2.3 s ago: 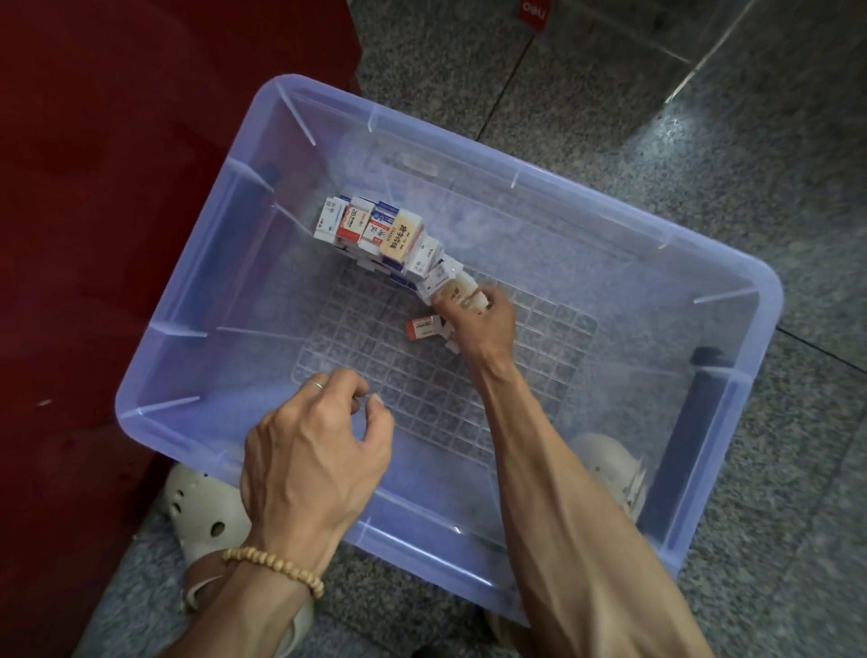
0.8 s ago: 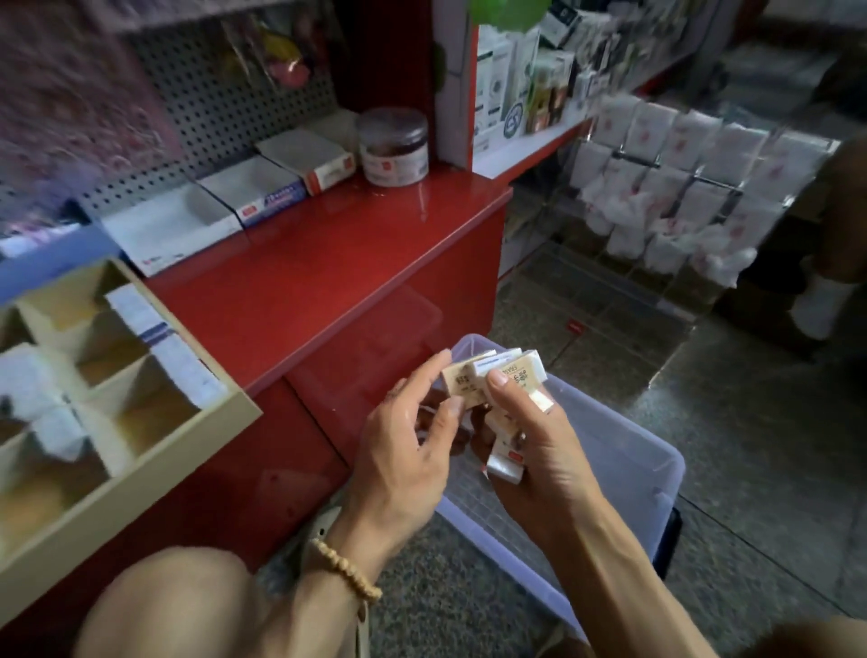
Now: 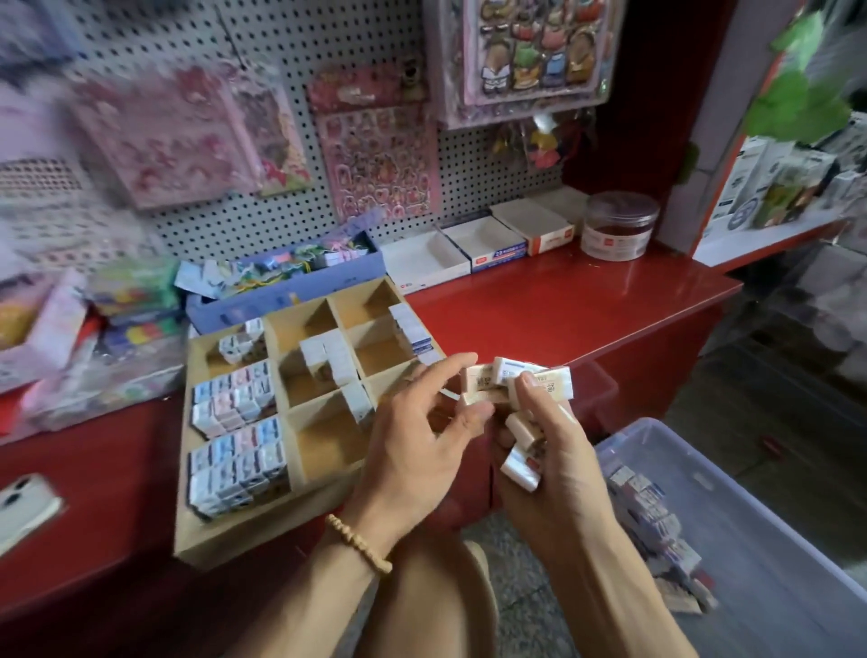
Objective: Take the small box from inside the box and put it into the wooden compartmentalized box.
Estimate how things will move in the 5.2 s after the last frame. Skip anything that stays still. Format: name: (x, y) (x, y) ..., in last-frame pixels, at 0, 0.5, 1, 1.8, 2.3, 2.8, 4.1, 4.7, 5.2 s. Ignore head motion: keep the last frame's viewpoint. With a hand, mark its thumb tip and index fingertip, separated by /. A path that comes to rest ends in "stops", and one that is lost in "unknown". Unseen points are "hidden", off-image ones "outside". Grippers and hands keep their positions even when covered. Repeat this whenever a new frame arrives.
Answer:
small beige eraser box: (481, 384) (383, 390) (292, 366) (317, 368) hidden hidden hidden hidden hidden
small white eraser box: (516, 370) (419, 361) (389, 370) (389, 384) (357, 397) (357, 411) (364, 418) stops
small beige eraser box: (546, 385) (453, 368) (427, 368) (422, 384) (418, 410) (441, 434) (302, 380) hidden hidden
small beige eraser box: (523, 430) (426, 409) (396, 409) (392, 425) (421, 441) (451, 480) (399, 425) (373, 422) (328, 389)
left hand: (494, 398)/(477, 350) (387, 402)/(379, 367) (299, 376)/(303, 346) (319, 370)/(318, 358) (359, 400)/(352, 381) (372, 418)/(365, 400) (307, 381)/(300, 369) (325, 374)/(327, 372) (332, 403)/(334, 384)
right hand: (514, 380)/(487, 367) (414, 355)/(398, 360) (389, 370)/(390, 358) (388, 390)/(388, 375) (419, 396)/(406, 395) (442, 430)/(451, 437) (405, 430)/(393, 419) (380, 428)/(376, 417) (352, 387)/(336, 396)

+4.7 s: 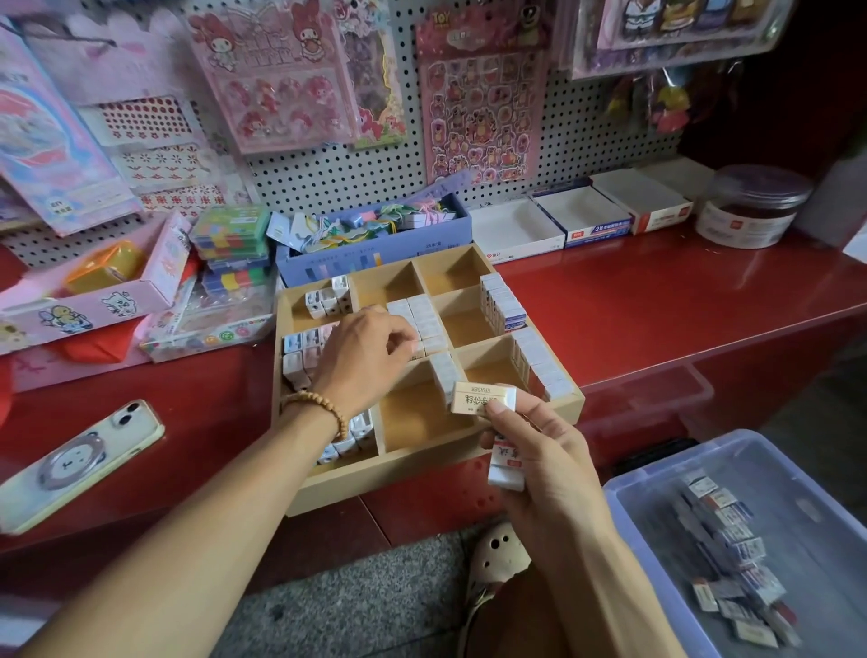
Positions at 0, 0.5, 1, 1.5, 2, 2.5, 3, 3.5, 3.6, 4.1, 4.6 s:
small beige eraser box: (482, 399) (440, 358) (364, 310) (374, 304) (374, 301) hidden hidden hidden hidden hidden hidden
small blue and white eraser box: hidden hidden (469, 343) (455, 320) (469, 350) (514, 342) (508, 297) hidden hidden hidden hidden
small white eraser box: hidden hidden (455, 353) (476, 348) (490, 389) (622, 413) (609, 351) (612, 348) (606, 347) (563, 346) (446, 396)
left hand: (414, 340)/(416, 338) (433, 373)/(438, 353) (367, 311)/(370, 312) (380, 307)/(377, 309) (463, 347)/(467, 345) (507, 343)/(504, 339) (514, 300)/(512, 297) (516, 301)/(518, 307) (515, 309)/(515, 311) (550, 345)/(551, 327) (445, 395)/(449, 375)
right hand: (483, 405)/(473, 392) (456, 358)/(439, 366) (469, 303)/(461, 331) (444, 327)/(444, 306) (462, 354)/(469, 327) (617, 380)/(597, 366) (605, 353)/(589, 349) (615, 361)/(612, 334) (612, 356)/(611, 337) (563, 358)/(571, 348) (551, 404)/(544, 391)

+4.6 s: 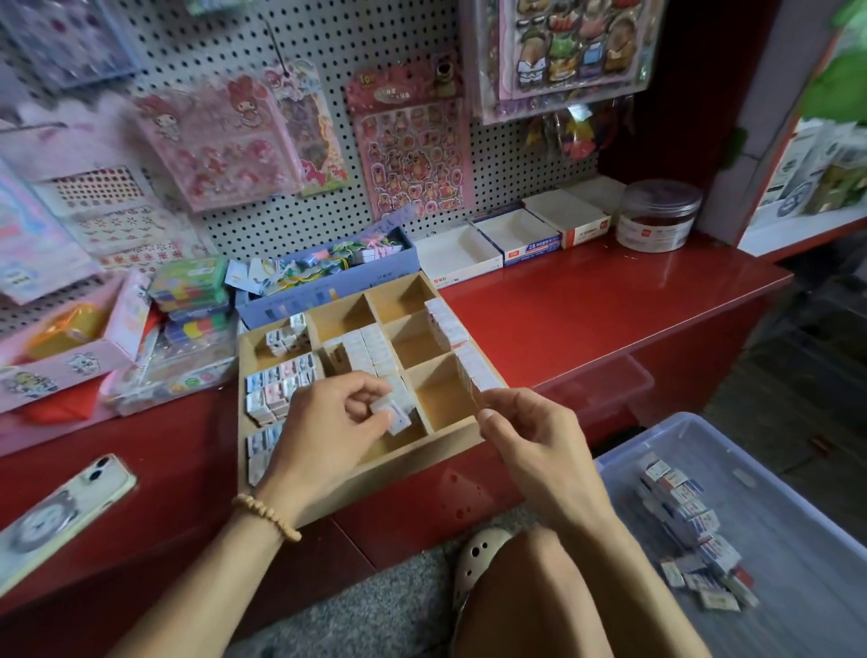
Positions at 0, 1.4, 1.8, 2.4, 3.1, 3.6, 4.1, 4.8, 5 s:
small white eraser box: (390, 414) (411, 421) stops
small blue and white eraser box: hidden hidden hidden hidden hidden hidden hidden (705, 555) (724, 546)
small white eraser box: hidden hidden hidden hidden hidden hidden hidden (716, 531) (731, 516)
left hand: (393, 413)/(394, 395) (649, 515)/(662, 504) (739, 603)/(731, 576) (677, 561)/(661, 541) (670, 553)/(658, 545) (665, 550)/(655, 543) (665, 549)/(654, 543) (686, 496)/(680, 492) (704, 495)/(711, 500)
right hand: (482, 410)/(476, 399) (732, 490)/(711, 475) (851, 613)/(822, 594) (720, 560)/(733, 576) (696, 518)/(702, 541) (680, 526)/(687, 540) (660, 538)/(676, 539) (709, 543)/(713, 521) (727, 537)/(722, 503)

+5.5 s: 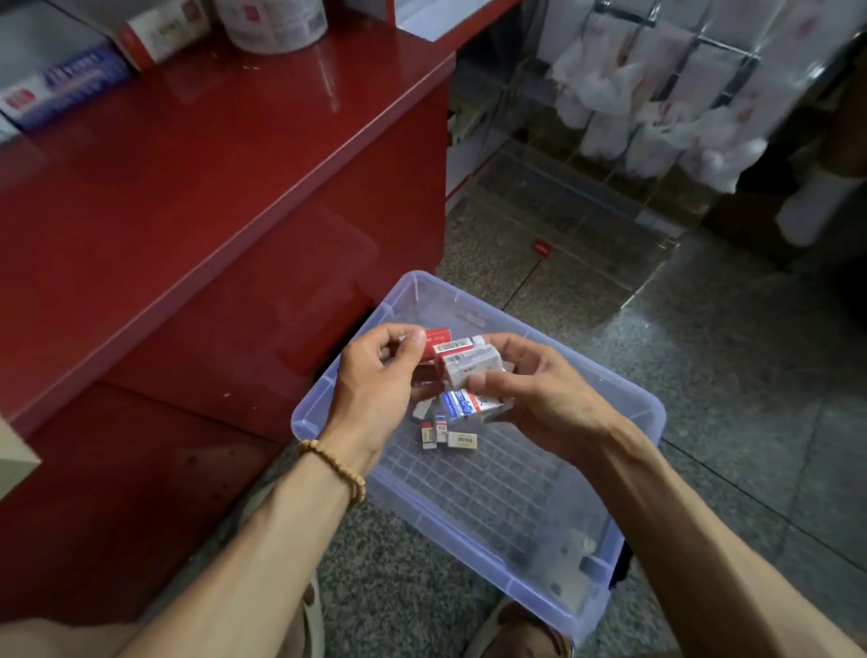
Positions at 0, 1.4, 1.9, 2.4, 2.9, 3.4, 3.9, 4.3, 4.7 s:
small red and white eraser box: (431, 342) outside outside outside stops
small blue and white eraser box: (467, 403) outside outside outside outside outside outside outside outside
small red and white eraser box: (458, 346) outside outside outside outside outside outside outside outside
small white eraser box: (471, 365) outside outside outside outside outside outside outside outside
right hand: (460, 404)/(455, 356) outside outside outside outside outside outside outside outside

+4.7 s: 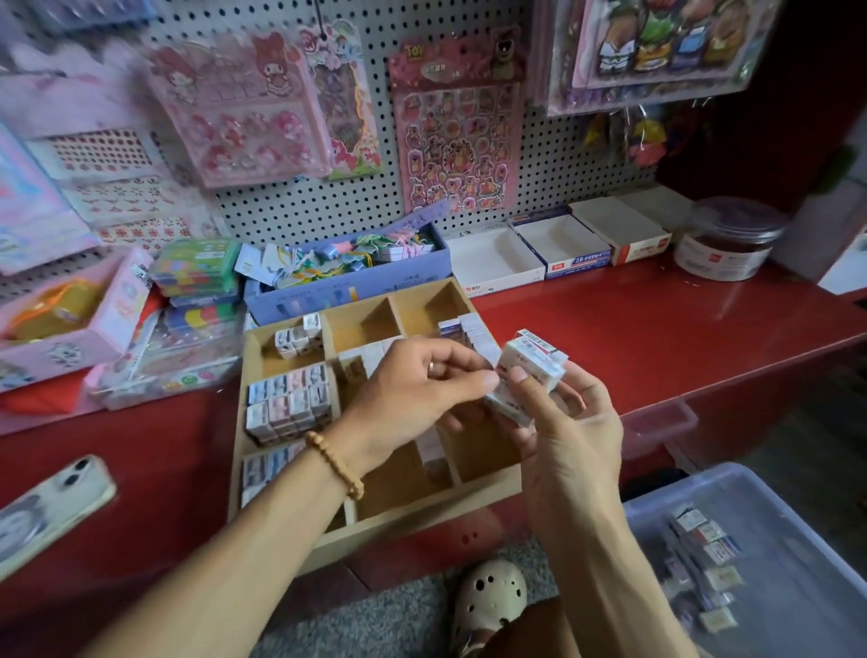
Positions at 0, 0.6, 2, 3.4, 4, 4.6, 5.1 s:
small white eraser box: (505, 403) (428, 478) (443, 490) hidden hidden hidden hidden
small red and white eraser box: (542, 346) (536, 430) (477, 397) hidden hidden hidden hidden
small red and white eraser box: hidden hidden (542, 481) (497, 409) (492, 418) (492, 422) (492, 426)
small white eraser box: (530, 364) (526, 452) (574, 468) (591, 478) (585, 476) (511, 481) (430, 479)
small white eraser box: hidden hidden hidden (559, 463) (556, 455) (536, 474) (519, 490)
small beige eraser box: hidden (522, 507) (557, 523) (567, 534) (564, 534) (511, 556) (525, 563)
left hand: (493, 378)/(492, 375) (421, 471)/(424, 450) (474, 393)/(480, 378) (483, 400)/(493, 396) (493, 413)/(495, 399) (510, 487)/(504, 454) (433, 480)/(441, 462)
right hand: (507, 374)/(540, 354) (514, 459)/(515, 433) (554, 475)/(537, 448) (565, 473)/(543, 462) (562, 473)/(550, 447) (511, 484)/(497, 441) (514, 487)/(506, 481)

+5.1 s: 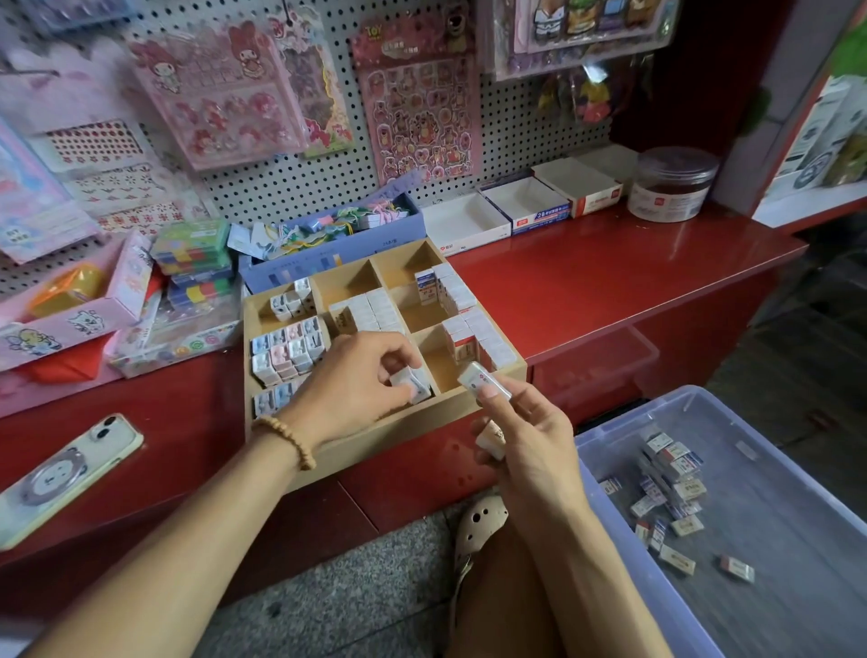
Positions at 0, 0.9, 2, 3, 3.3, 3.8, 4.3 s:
small white eraser box: (484, 384) (447, 376) (383, 357) stops
small beige eraser box: (492, 438) (461, 422) (456, 388) (432, 356) (393, 337) (327, 313) (341, 316)
left hand: (415, 387)/(420, 371) (431, 356)/(439, 353) (383, 356)/(383, 352) (374, 329)/(373, 328) (394, 337)/(398, 313) (334, 307)/(338, 299) (342, 310)/(345, 305)
right hand: (479, 381)/(474, 380) (448, 395)/(445, 373) (457, 372)/(462, 364) (430, 372)/(436, 364) (389, 351)/(392, 346) (411, 341)/(406, 338) (426, 335)/(417, 336)

